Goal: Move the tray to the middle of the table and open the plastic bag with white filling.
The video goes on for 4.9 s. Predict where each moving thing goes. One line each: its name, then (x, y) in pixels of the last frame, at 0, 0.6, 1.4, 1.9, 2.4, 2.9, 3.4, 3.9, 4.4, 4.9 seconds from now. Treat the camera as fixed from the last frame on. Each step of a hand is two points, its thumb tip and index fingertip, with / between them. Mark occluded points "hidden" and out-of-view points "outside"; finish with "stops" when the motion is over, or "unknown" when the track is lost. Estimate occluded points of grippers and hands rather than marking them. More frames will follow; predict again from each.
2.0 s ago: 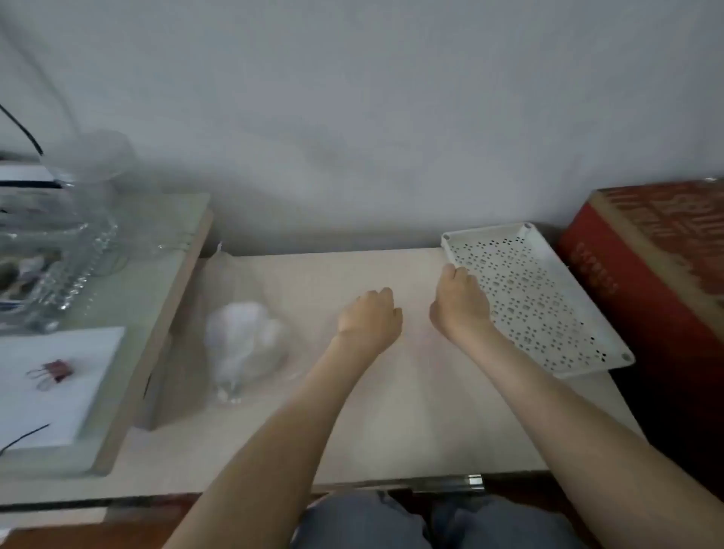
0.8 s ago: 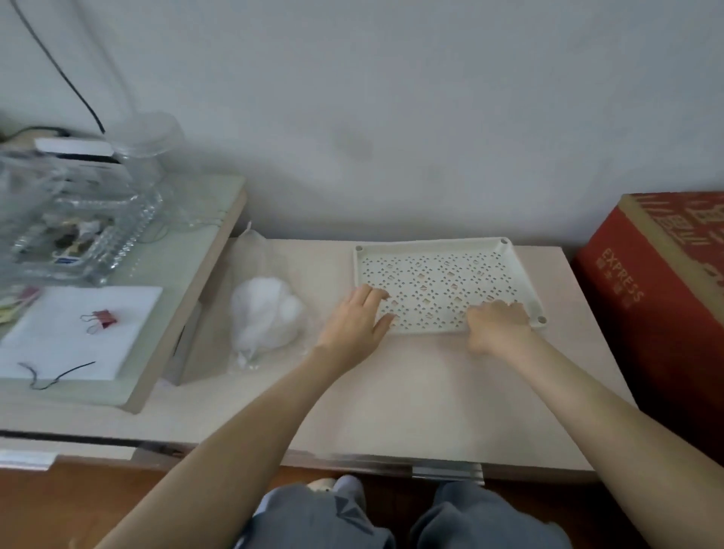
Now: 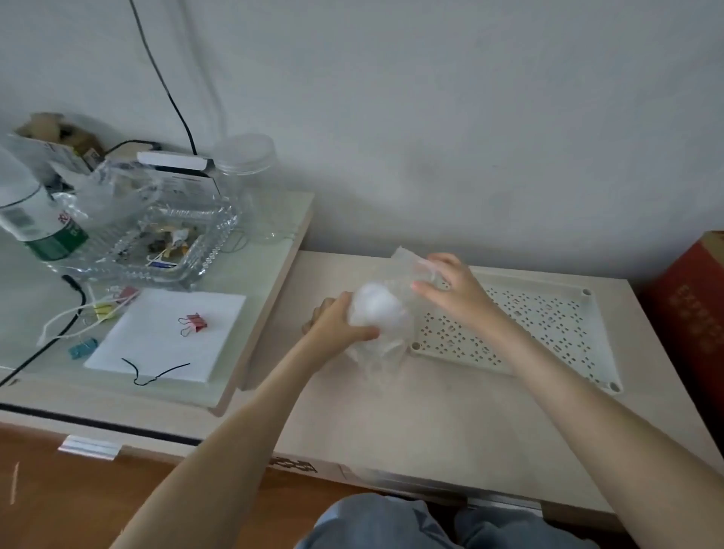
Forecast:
clear plastic bag: (385, 317) (396, 339) (386, 351) (379, 356) (377, 352) (379, 339) (372, 331) (365, 349) (359, 337) (359, 337)
stack of white plastic gloves: (379, 317) (396, 332) (384, 353) (380, 356) (378, 352) (384, 341) (437, 286) (455, 306) (439, 306) (378, 305)
left hand: (382, 333)/(364, 307) (398, 309)/(393, 310) (390, 284)/(386, 279) (366, 321)/(373, 311) (362, 318)/(377, 317) (362, 299)/(377, 304) (333, 311)/(331, 320) (379, 353)/(378, 318) (364, 307)/(358, 276) (392, 300)/(398, 297)
right hand: (411, 281)/(413, 264) (412, 327)/(411, 330) (411, 327)/(408, 338) (391, 334)/(408, 340) (382, 336)/(393, 339) (401, 332)/(402, 325) (453, 290)/(465, 279) (478, 307)/(473, 299) (465, 297)/(454, 291) (430, 267)/(398, 294)

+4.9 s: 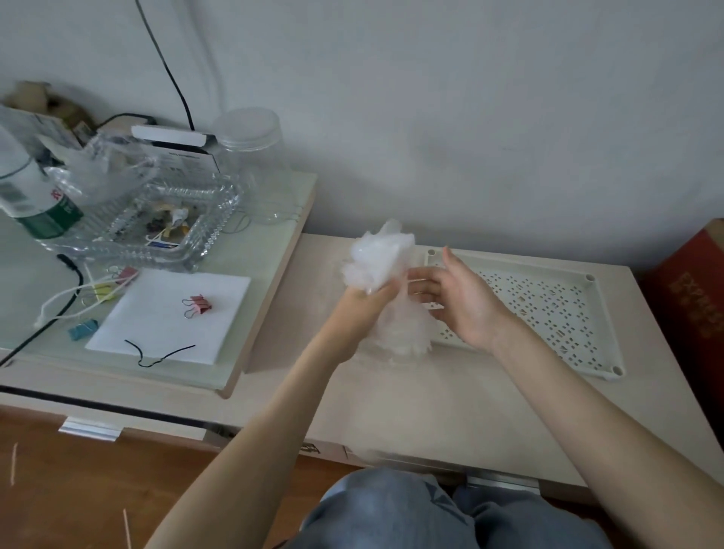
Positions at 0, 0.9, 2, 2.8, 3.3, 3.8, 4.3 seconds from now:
stack of white plastic gloves: (387, 289) (391, 305) (405, 300) (390, 305) (386, 310) (387, 326) (372, 337)
left hand: (400, 283)/(406, 281) (341, 257)/(400, 289) (407, 293)/(391, 288) (354, 320)/(367, 289) (347, 325)/(366, 302) (362, 312)/(365, 307) (360, 324)/(345, 306)
right hand: (439, 251)/(406, 278) (381, 301)/(396, 256) (418, 286)/(408, 291) (437, 257)/(432, 270) (428, 305)/(422, 303) (394, 301)/(419, 275) (390, 290)/(390, 283)

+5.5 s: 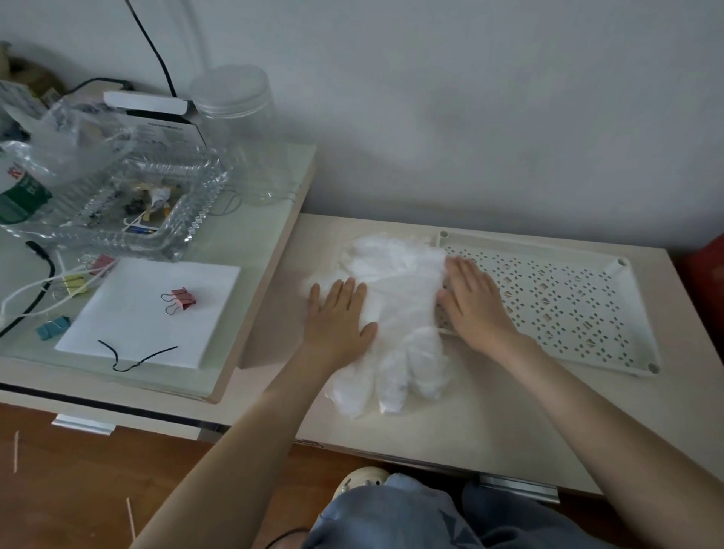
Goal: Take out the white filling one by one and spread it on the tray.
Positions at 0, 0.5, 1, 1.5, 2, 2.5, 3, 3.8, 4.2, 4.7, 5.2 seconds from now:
white perforated tray: (541, 299) (577, 323) (609, 337) (602, 335) stops
thin clear plastic glove: hidden hidden hidden hidden (403, 283) (495, 284) (586, 325) (602, 328) (593, 327) stops
left hand: (372, 316)/(360, 278) (460, 328)/(448, 288) (411, 303)/(398, 298) (389, 295)/(373, 256) (373, 262)/(349, 248) (441, 251)/(419, 219) (566, 360)/(559, 310) (589, 337)/(585, 294) (592, 335)/(579, 292) (498, 277)/(488, 255) (542, 350)/(541, 322)
right hand: (441, 288)/(449, 256) (497, 331)/(509, 296) (500, 307)/(501, 287) (423, 254)/(447, 228) (434, 229)/(439, 235) (572, 272)/(564, 265) (629, 347)/(643, 346) (668, 302)/(666, 281) (591, 317)/(602, 292) (585, 312)/(583, 278) (528, 337)/(533, 299)

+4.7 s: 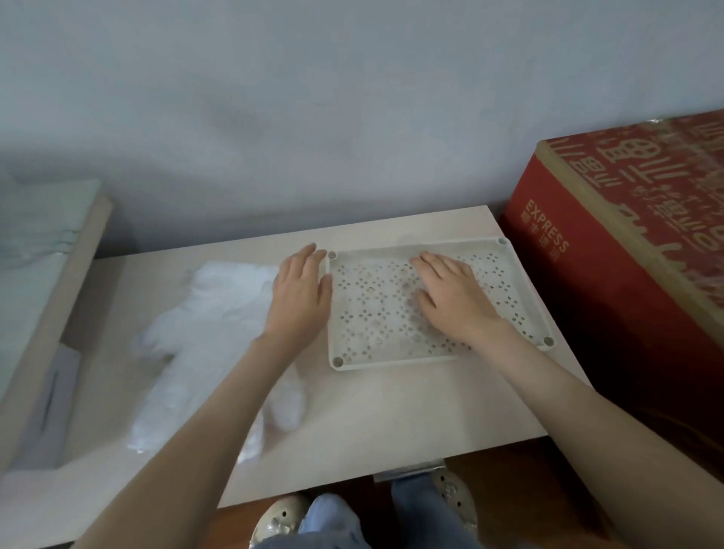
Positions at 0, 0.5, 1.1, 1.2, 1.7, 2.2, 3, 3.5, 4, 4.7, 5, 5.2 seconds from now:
thin clear plastic glove: hidden hidden hidden hidden hidden hidden hidden hidden (255, 334) (321, 296) (373, 293) (393, 304)
left hand: (326, 275)/(319, 255) (383, 335)/(385, 306) (376, 314)/(365, 281) (375, 318)/(363, 281) (386, 324)/(367, 275) (365, 317)/(347, 270) (213, 341)/(218, 333) (212, 371)/(218, 355) (211, 334)/(221, 321) (291, 266)/(294, 278) (317, 278)/(315, 291) (338, 291)/(340, 302)
right hand: (419, 285)/(413, 253) (380, 323)/(379, 284) (398, 328)/(391, 289) (400, 328)/(393, 287) (399, 325)/(395, 286) (398, 322)/(392, 284) (250, 282)/(270, 257) (232, 286)/(240, 259) (238, 295)/(243, 288) (348, 228)/(338, 233) (415, 227)/(411, 226) (440, 229)/(436, 231)

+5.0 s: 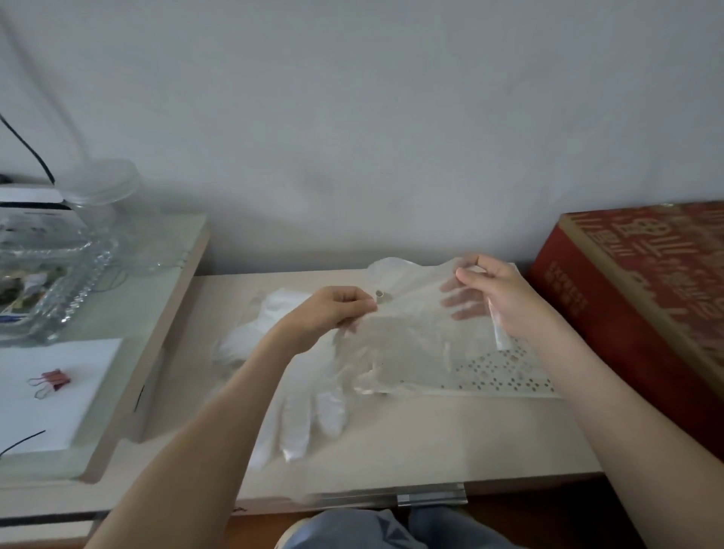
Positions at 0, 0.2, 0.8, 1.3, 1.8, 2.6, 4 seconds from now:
thin clear plastic glove: (419, 323) (435, 333) (462, 335) (481, 337) (479, 342) (474, 337) (470, 338)
left hand: (374, 306)/(372, 315) (390, 317)/(391, 327) (403, 306)/(405, 318) (458, 306)/(467, 274) (485, 295)/(472, 296) (475, 352)/(478, 319) (465, 333)/(459, 305)
right hand: (456, 272)/(453, 272) (476, 276)/(473, 278) (524, 301)/(520, 304) (519, 321)/(507, 319) (529, 317)/(517, 308) (535, 325)/(536, 296) (474, 332)/(475, 308)

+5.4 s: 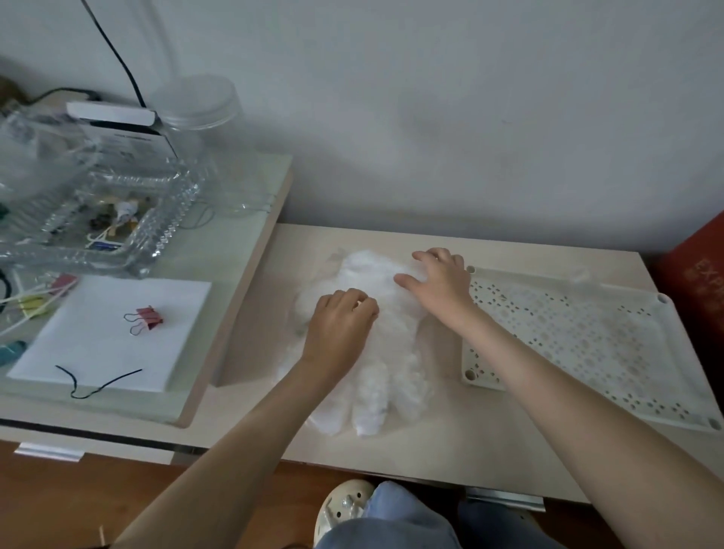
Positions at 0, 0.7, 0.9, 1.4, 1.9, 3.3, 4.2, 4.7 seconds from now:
thin clear plastic glove: hidden (508, 301) (553, 317) (595, 341) (589, 344) (607, 340) (607, 340) hidden
thin clear plastic glove: hidden hidden hidden hidden hidden hidden (414, 294) (515, 316)
left hand: (362, 319)/(367, 318) (476, 265)/(456, 266) (509, 295)/(507, 302) (520, 300)/(525, 300) (580, 362)/(579, 321) (378, 325)/(365, 316) (400, 300)/(399, 294) (480, 295)/(475, 302)
right hand: (397, 272)/(414, 254) (558, 255)/(558, 256) (619, 276)/(618, 277) (668, 317)/(661, 323) (663, 323)/(668, 321) (427, 292)/(427, 274) (416, 244)/(419, 253) (595, 265)/(593, 278)

